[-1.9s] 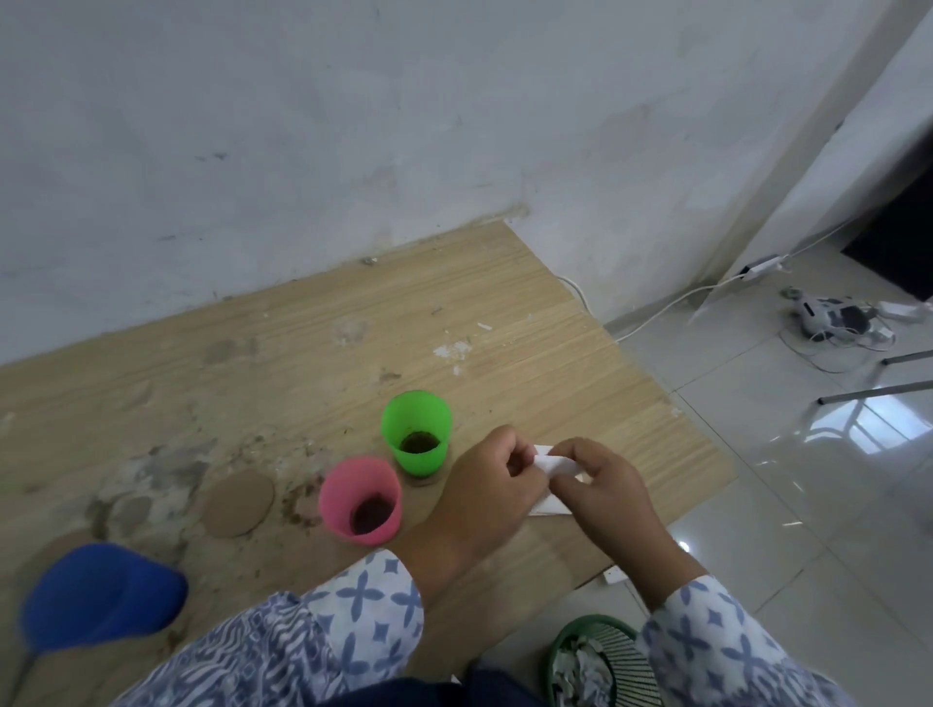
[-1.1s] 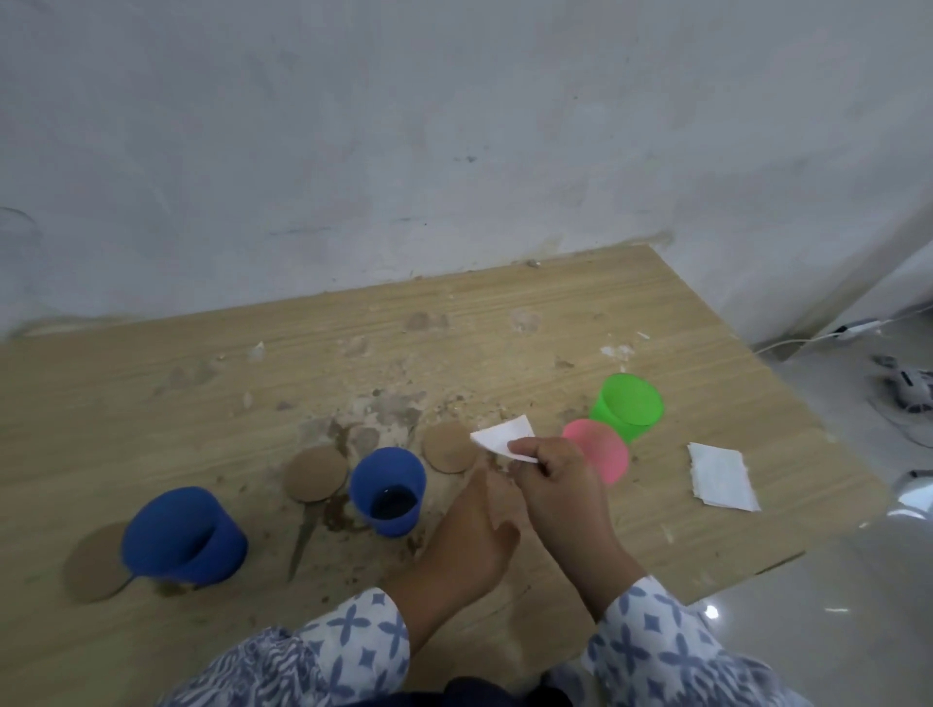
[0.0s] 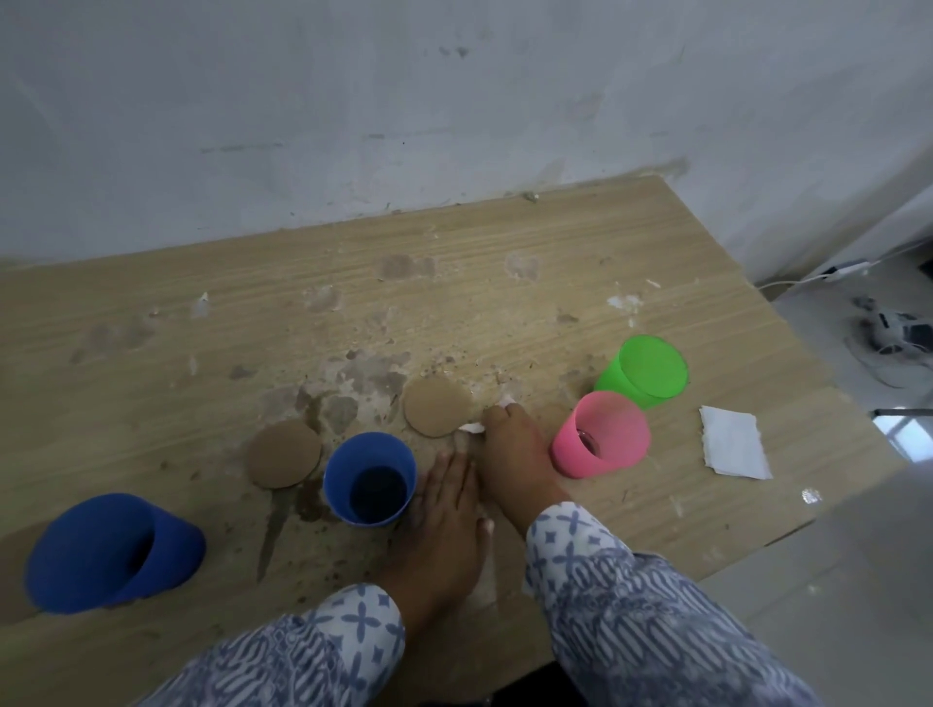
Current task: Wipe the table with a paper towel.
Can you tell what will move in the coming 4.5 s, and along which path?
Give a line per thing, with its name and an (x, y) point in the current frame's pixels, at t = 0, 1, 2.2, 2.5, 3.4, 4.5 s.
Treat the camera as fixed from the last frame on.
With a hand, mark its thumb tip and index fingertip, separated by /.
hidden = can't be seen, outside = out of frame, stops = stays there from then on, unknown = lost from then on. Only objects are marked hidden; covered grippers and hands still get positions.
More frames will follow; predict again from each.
white paper towel: (488, 417) (489, 397) (505, 422) (509, 430) (513, 407) (482, 431)
left hand: (488, 504)/(470, 444) (489, 515)/(468, 463) (489, 505)/(467, 443) (485, 513)/(470, 455) stops
right hand: (488, 431)/(486, 426) (494, 407)/(493, 404) (487, 466)/(502, 456) (495, 490)/(507, 467) (488, 445)/(504, 430) (489, 436)/(484, 416)

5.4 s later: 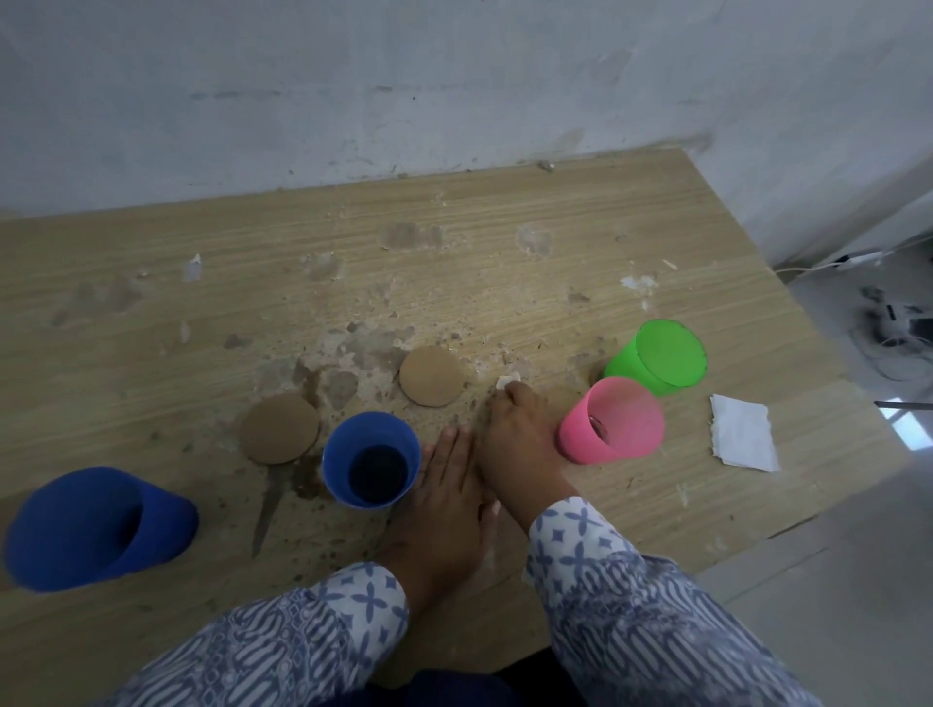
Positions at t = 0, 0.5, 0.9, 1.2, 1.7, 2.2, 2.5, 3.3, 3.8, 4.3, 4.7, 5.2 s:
white paper towel: (506, 383) (528, 386) (529, 401) (519, 408) (518, 410) (521, 407) (503, 400) (508, 385) (500, 401) (508, 406) (510, 405) (505, 413)
right hand: (493, 420)/(499, 401) (489, 420)/(510, 397) (491, 435)/(509, 418) (498, 466)/(509, 460) (505, 483)/(516, 465) (505, 449)/(512, 420) (493, 432)/(499, 403) (492, 422)/(499, 398) (487, 440)/(491, 411) (495, 444)/(496, 409) (500, 449)/(507, 436) (496, 458)/(496, 447)

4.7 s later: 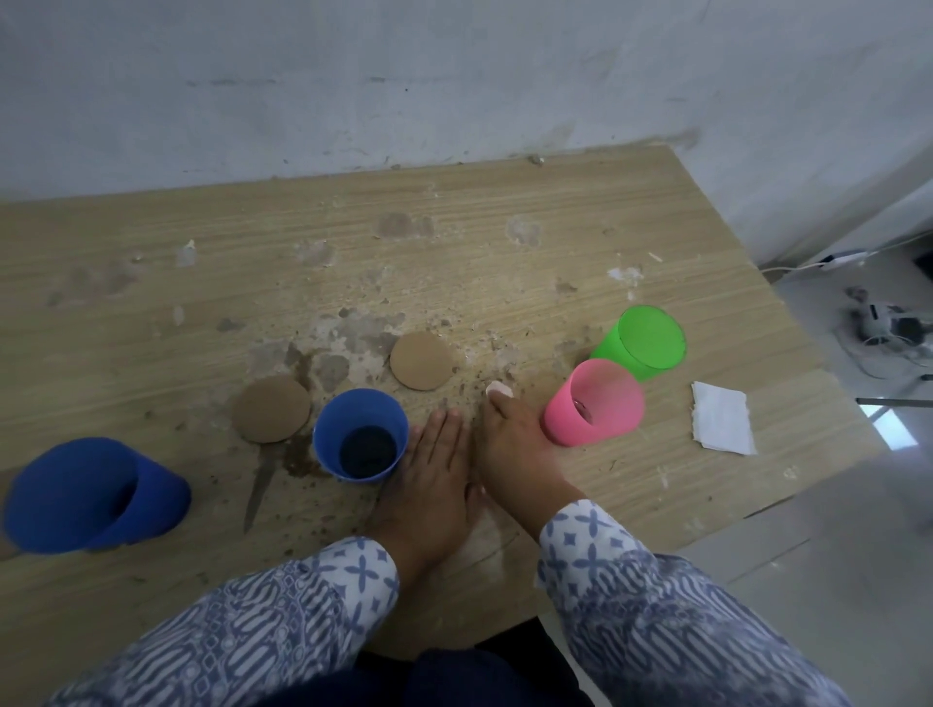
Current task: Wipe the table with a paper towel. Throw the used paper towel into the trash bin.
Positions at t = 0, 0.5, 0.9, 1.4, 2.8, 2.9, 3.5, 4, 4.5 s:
white paper towel: (499, 389) (493, 397) (493, 425) (506, 440) (743, 631) (733, 629) (709, 625) hidden hidden
left hand: (477, 476)/(461, 420) (479, 478)/(464, 410) (476, 445)/(492, 413) (498, 439)/(509, 421) (740, 632)/(746, 632) (728, 631)/(737, 632) (701, 621)/(703, 606) (727, 619)/(732, 602) (817, 570)/(825, 540)
right hand: (488, 430)/(495, 420) (484, 439)/(484, 429) (491, 437)/(484, 427) (511, 447)/(509, 436) (754, 651)/(764, 644) (739, 647)/(747, 639) (704, 653)/(715, 640) (728, 627)/(738, 613) (853, 572)/(861, 556)

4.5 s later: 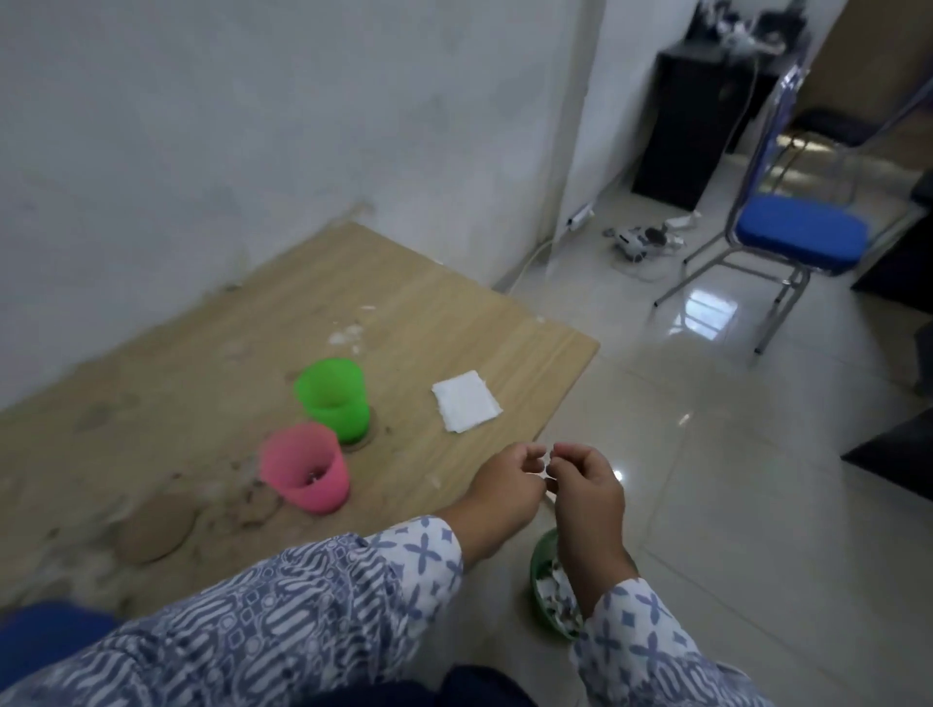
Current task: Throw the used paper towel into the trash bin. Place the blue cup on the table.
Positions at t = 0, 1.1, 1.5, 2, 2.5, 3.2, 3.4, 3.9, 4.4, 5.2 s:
round brown coaster: (155, 528) (155, 528) (152, 524) (170, 526) (232, 518) (247, 508) (249, 518) stops
pink plastic cup: (306, 466) (306, 466) (306, 466) (306, 466) (306, 466) (306, 466) (316, 465) (297, 469) (215, 479) (226, 485)
left hand: (541, 478)/(546, 449) (184, 565)/(168, 518) (185, 523)/(139, 506) (193, 510)/(123, 506) (254, 507)/(171, 486) (305, 507)/(235, 464) (335, 497)/(277, 447) (318, 493)/(266, 454) (243, 489)/(182, 467) (256, 506)/(219, 481)
right hand: (555, 463)/(550, 448) (214, 545)/(194, 527) (239, 541)/(217, 516) (246, 546)/(229, 518) (278, 556)/(243, 529) (328, 529)/(329, 526) (346, 501)/(348, 482) (313, 493)/(310, 474) (251, 498)/(234, 478) (267, 501)/(244, 485)

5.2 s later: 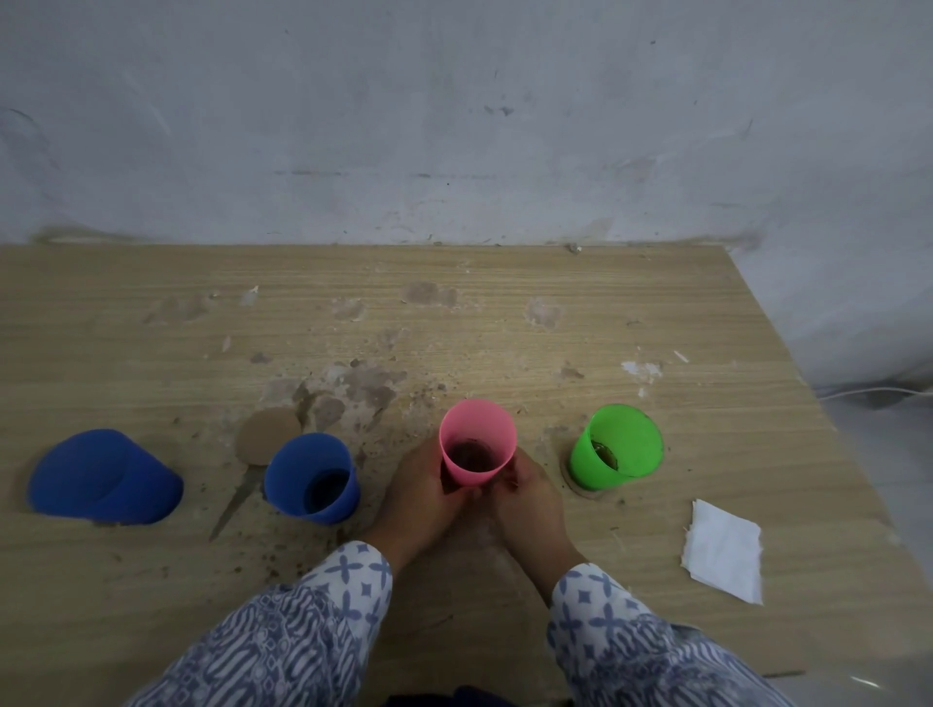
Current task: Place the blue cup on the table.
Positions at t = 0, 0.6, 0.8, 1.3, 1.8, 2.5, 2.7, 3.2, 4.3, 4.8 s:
blue plastic cup: (312, 478) (312, 478) (312, 478) (312, 478) (312, 478) (312, 478) (315, 480) (330, 480) (377, 490) (375, 487)
left hand: (485, 480)/(473, 432) (482, 482)/(474, 433) (483, 481)/(472, 433) (459, 516)/(429, 452) (392, 570)/(406, 535) (275, 538)/(277, 471) (292, 518)/(302, 441) (307, 513)/(319, 446) (337, 524)/(338, 466) (377, 595)/(394, 546)
right hand: (492, 480)/(484, 448) (494, 476)/(484, 446) (493, 479)/(483, 449) (495, 525)/(486, 510) (401, 550)/(384, 534) (315, 538)/(346, 507) (290, 525)/(331, 488) (313, 522)/(348, 476) (358, 536)/(400, 489) (401, 577)/(428, 538)

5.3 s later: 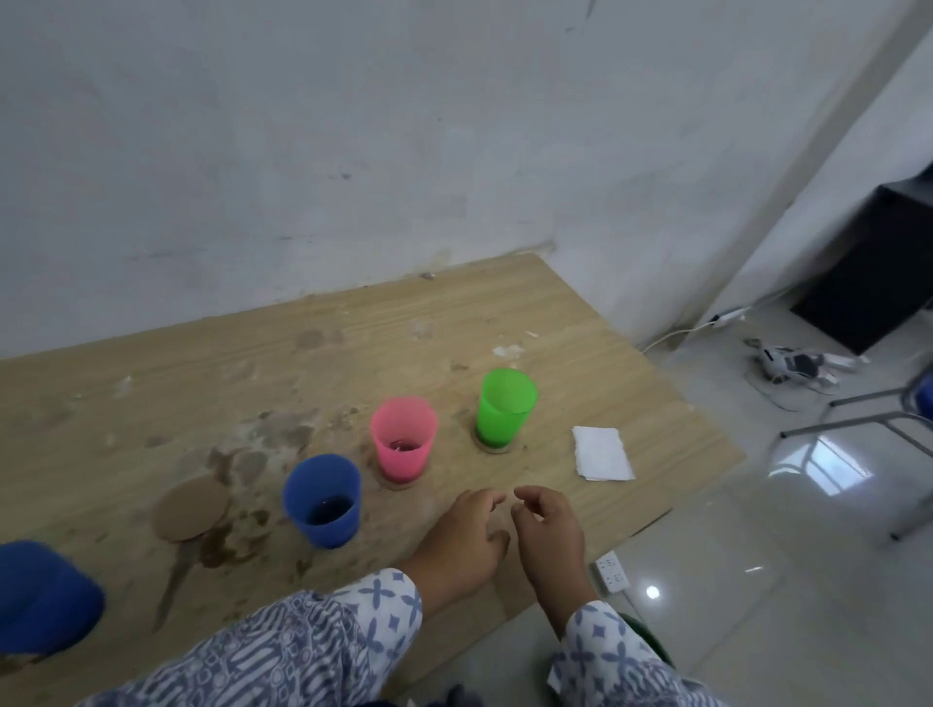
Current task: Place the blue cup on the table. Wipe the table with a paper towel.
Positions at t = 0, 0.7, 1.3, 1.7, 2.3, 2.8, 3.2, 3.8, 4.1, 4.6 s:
white paper towel: (602, 453) (602, 453) (598, 447) (600, 446) (607, 442) (614, 412) (555, 370) (301, 389) (146, 457) (203, 525)
left hand: (505, 526)/(502, 483) (580, 447)/(577, 443) (579, 426)/(577, 425) (579, 424)/(582, 426) (600, 446)/(603, 444) (593, 421)/(612, 416) (538, 371)/(554, 363) (280, 399)/(294, 396) (137, 462)/(156, 456) (186, 543)/(206, 517)
right hand: (518, 505)/(513, 491) (598, 471)/(598, 459) (595, 470)/(592, 460) (599, 461)/(594, 447) (608, 435)/(611, 456) (601, 420)/(608, 434) (543, 388)/(544, 381) (298, 404)/(284, 399) (120, 461)/(122, 467) (200, 526)/(206, 541)

